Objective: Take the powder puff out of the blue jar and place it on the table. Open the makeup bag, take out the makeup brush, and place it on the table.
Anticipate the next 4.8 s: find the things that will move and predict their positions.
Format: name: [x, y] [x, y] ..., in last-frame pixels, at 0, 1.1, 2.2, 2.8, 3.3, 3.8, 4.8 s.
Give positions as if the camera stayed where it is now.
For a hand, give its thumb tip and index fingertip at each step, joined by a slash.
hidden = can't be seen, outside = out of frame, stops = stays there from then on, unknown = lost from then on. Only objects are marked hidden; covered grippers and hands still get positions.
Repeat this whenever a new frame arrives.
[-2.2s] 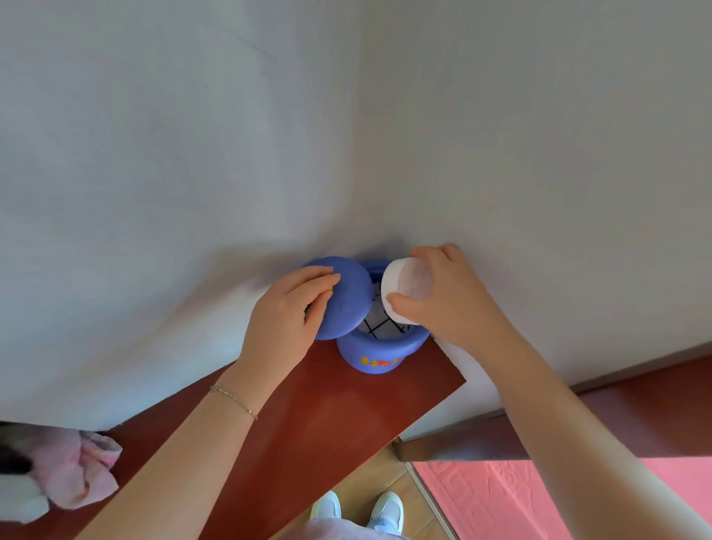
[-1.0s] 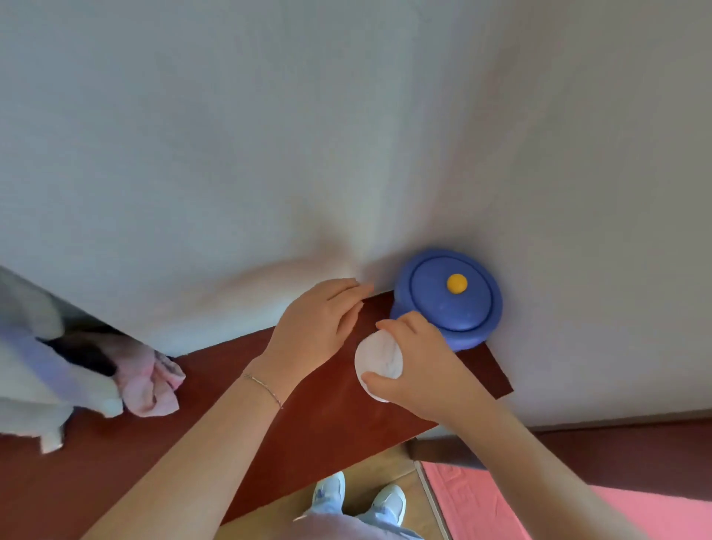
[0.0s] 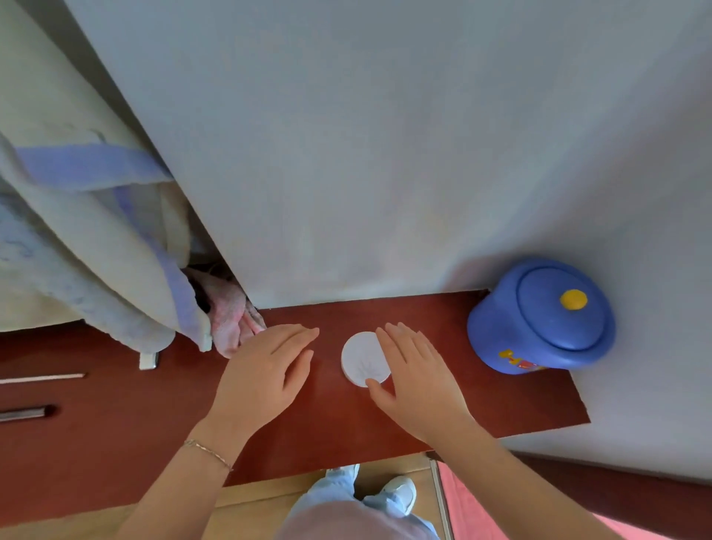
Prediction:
left hand: [308, 351]/[313, 336] outside outside outside outside outside outside
right hand: [372, 380]/[383, 340] outside outside outside outside outside outside

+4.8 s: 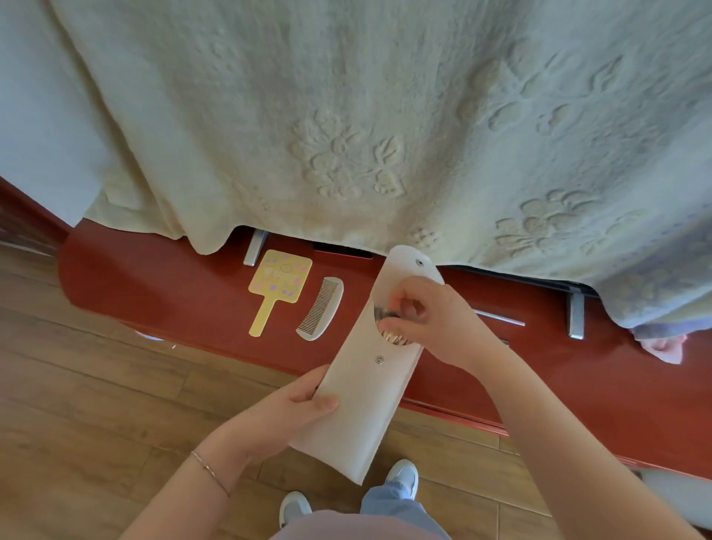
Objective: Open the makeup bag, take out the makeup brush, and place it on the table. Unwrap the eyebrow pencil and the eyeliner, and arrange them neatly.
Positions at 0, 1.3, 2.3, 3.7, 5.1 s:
cream makeup bag with snap flap: [370, 379] [358, 363] [303, 371] [355, 382] [357, 325]
makeup brush in clear sleeve: [394, 332] [423, 348] stops
makeup brush in clear sleeve: hidden [377, 310] [393, 338] [408, 307] [408, 307]
dark makeup pencil: [472, 336] [472, 336] [472, 336] [472, 336] [456, 335]
left hand: [346, 398]/[358, 368] [344, 385]/[347, 361] [297, 394]/[298, 374] [358, 339]/[364, 340] [459, 334]/[456, 313]
right hand: [379, 323]/[395, 314] [360, 317]/[371, 295] [392, 289]/[400, 275] [374, 351]/[362, 342] [475, 346]/[472, 332]

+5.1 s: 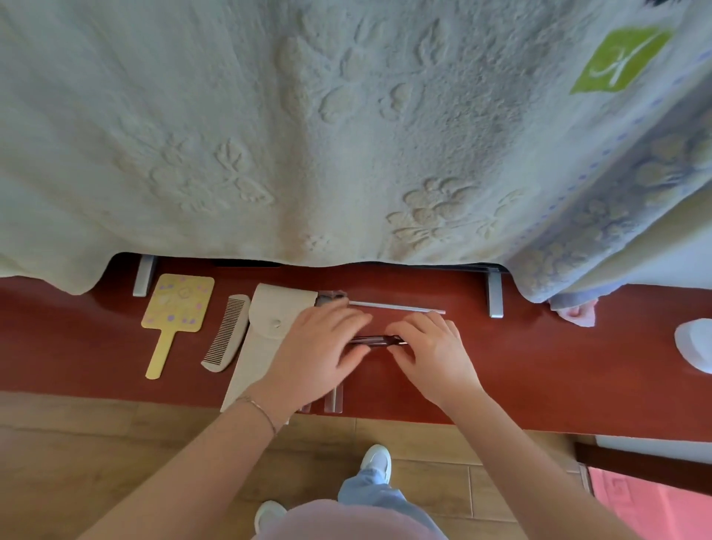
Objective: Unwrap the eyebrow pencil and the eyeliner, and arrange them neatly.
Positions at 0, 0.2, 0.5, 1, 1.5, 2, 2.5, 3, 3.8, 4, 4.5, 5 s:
dark makeup pencil: [372, 340] [392, 339] [397, 349] [402, 345] [388, 343] stops
short dark pencil cap: hidden hidden hidden [470, 344] [448, 334] stops
thin pale makeup pencil: [392, 306] [392, 306] [392, 306] [392, 306] [392, 306] [392, 306] [401, 307] [413, 300] [391, 293] [394, 300] [387, 307] [387, 308]
thin pale pencil cap: hidden hidden hidden hidden hidden hidden hidden hidden [493, 294] [463, 301] [447, 315] [448, 315]
left hand: [366, 343]/[367, 317] [381, 342]/[387, 327] [386, 351]/[388, 340] [388, 345]/[387, 345] [371, 354]/[384, 335] [382, 354]/[389, 333] [390, 314]/[392, 302] [400, 295]/[395, 299] [366, 295]/[367, 292] [374, 304]/[375, 304] [370, 312]/[375, 306] [393, 316]/[399, 304]
right hand: [393, 347]/[388, 334] [404, 344]/[396, 324] [419, 353]/[410, 345] [473, 352]/[462, 344] [452, 346]/[451, 334] [450, 355]/[447, 336] [427, 318]/[426, 307] [441, 303]/[440, 304] [501, 297]/[500, 298] [468, 305]/[466, 307] [442, 311]/[444, 305] [507, 320]/[497, 317]

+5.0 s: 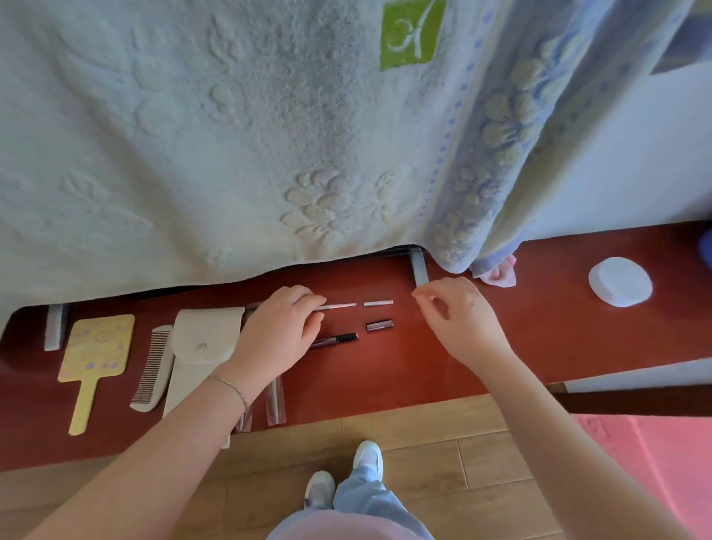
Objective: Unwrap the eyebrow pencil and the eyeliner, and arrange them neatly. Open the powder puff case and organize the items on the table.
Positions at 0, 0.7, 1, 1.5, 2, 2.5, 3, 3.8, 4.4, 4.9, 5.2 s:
round white powder puff case: [620, 282] [620, 282] [620, 282] [620, 282] [618, 282] [629, 293] [567, 346] [423, 410] [348, 377] stops
left hand: [317, 315]/[322, 303] [456, 387]/[475, 369] [545, 357]/[559, 341] [595, 302]/[596, 278] [570, 310]/[568, 285] [569, 279]/[583, 292] [538, 309]/[569, 314] [369, 392]/[405, 371] [370, 406]/[334, 342] [369, 418]/[338, 359] [366, 413]/[337, 356]
right hand: [423, 297]/[415, 296] [593, 441]/[581, 428] [668, 395]/[672, 360] [691, 334]/[685, 304] [622, 300]/[632, 246] [633, 311]/[629, 250] [586, 372]/[563, 307] [466, 409]/[423, 345] [389, 387]/[373, 339] [394, 398]/[377, 343] [397, 388]/[381, 338]

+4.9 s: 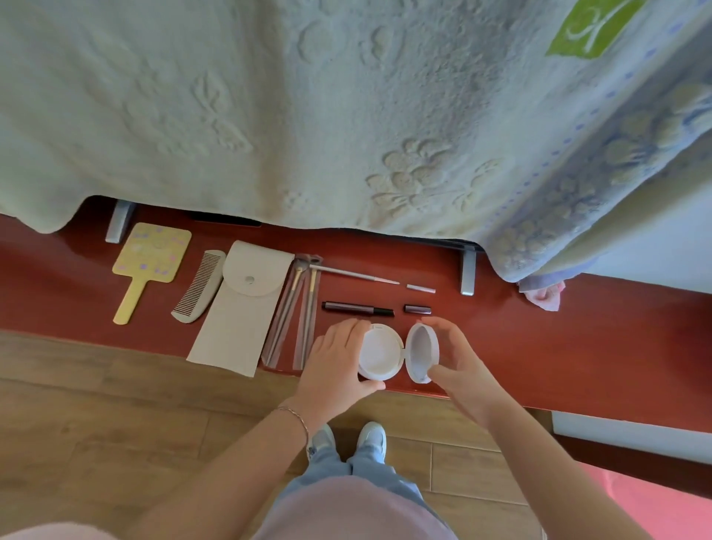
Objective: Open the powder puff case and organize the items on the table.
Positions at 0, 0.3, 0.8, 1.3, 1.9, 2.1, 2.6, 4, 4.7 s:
dark makeup pencil: [358, 308] [358, 308] [358, 308] [358, 308] [358, 308] [358, 308] [358, 308] [381, 292] [376, 290]
short dark pencil cap: [417, 310] [417, 310] [417, 310] [417, 310] [417, 310] [417, 310] [417, 310] [429, 299] [430, 296]
thin pale makeup pencil: [355, 274] [355, 274] [355, 274] [355, 274] [362, 276] [363, 278] [375, 277] stops
left hand: [385, 390]/[371, 328] [384, 386]/[370, 326] [396, 375]/[377, 318] [342, 319]/[339, 288] [346, 269]/[352, 257] [352, 274]/[358, 263] [358, 279]/[363, 275] [368, 303]/[373, 290] [391, 389]/[397, 323]
right hand: [422, 378]/[416, 324] [423, 370]/[421, 321] [446, 354]/[444, 313] [461, 301]/[451, 274] [431, 284]/[427, 275] [427, 290]/[426, 281] [433, 282]/[435, 280] [439, 305]/[441, 296] [423, 320]/[425, 301]

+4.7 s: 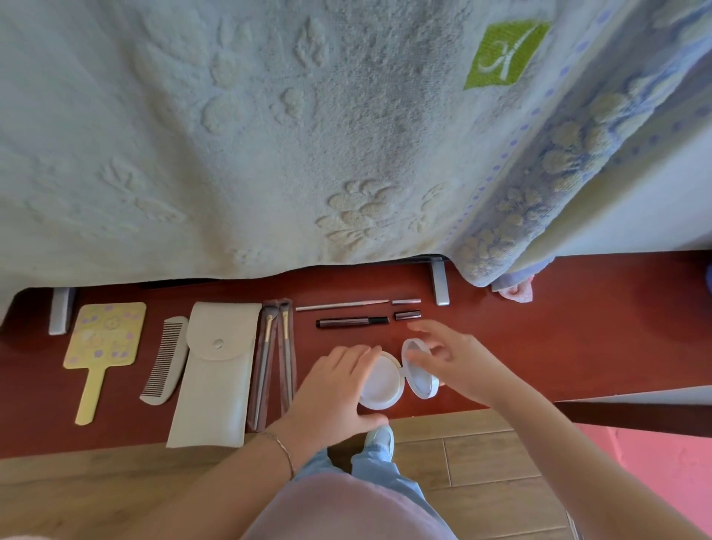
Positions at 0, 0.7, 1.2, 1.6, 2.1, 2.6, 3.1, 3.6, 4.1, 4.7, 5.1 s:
round white powder puff case: [378, 380] [382, 365] stops
cream makeup bag with snap flap: [216, 373] [216, 373] [216, 373] [216, 373] [216, 373] [217, 358] [202, 358] [199, 360] [192, 358] stops
makeup brush in clear sleeve: [263, 364] [263, 364] [247, 372] [258, 366] [267, 365] [267, 365] [267, 365] [267, 365] [267, 365] [251, 360] [260, 354]
cream comb: [166, 361] [166, 361] [166, 361] [166, 361] [166, 361] [166, 361] [155, 361] [150, 359] stops
left hand: [388, 424]/[380, 352] [365, 387]/[363, 343] [254, 390]/[260, 358] [272, 392]/[264, 363] [238, 399]/[234, 361] [230, 390]/[221, 357] [162, 391]/[164, 368] [156, 385]/[157, 365] [219, 395]/[213, 357] [258, 398]/[258, 362] [262, 405]/[263, 366]
right hand: [404, 349]/[403, 325] [422, 336]/[425, 311] [283, 393]/[271, 349] [294, 409]/[285, 363] [268, 393]/[260, 347] [221, 375]/[205, 323] [212, 365]/[194, 315] [205, 386]/[204, 317] [256, 394]/[255, 333] [279, 390]/[284, 346] [285, 387]/[285, 340]

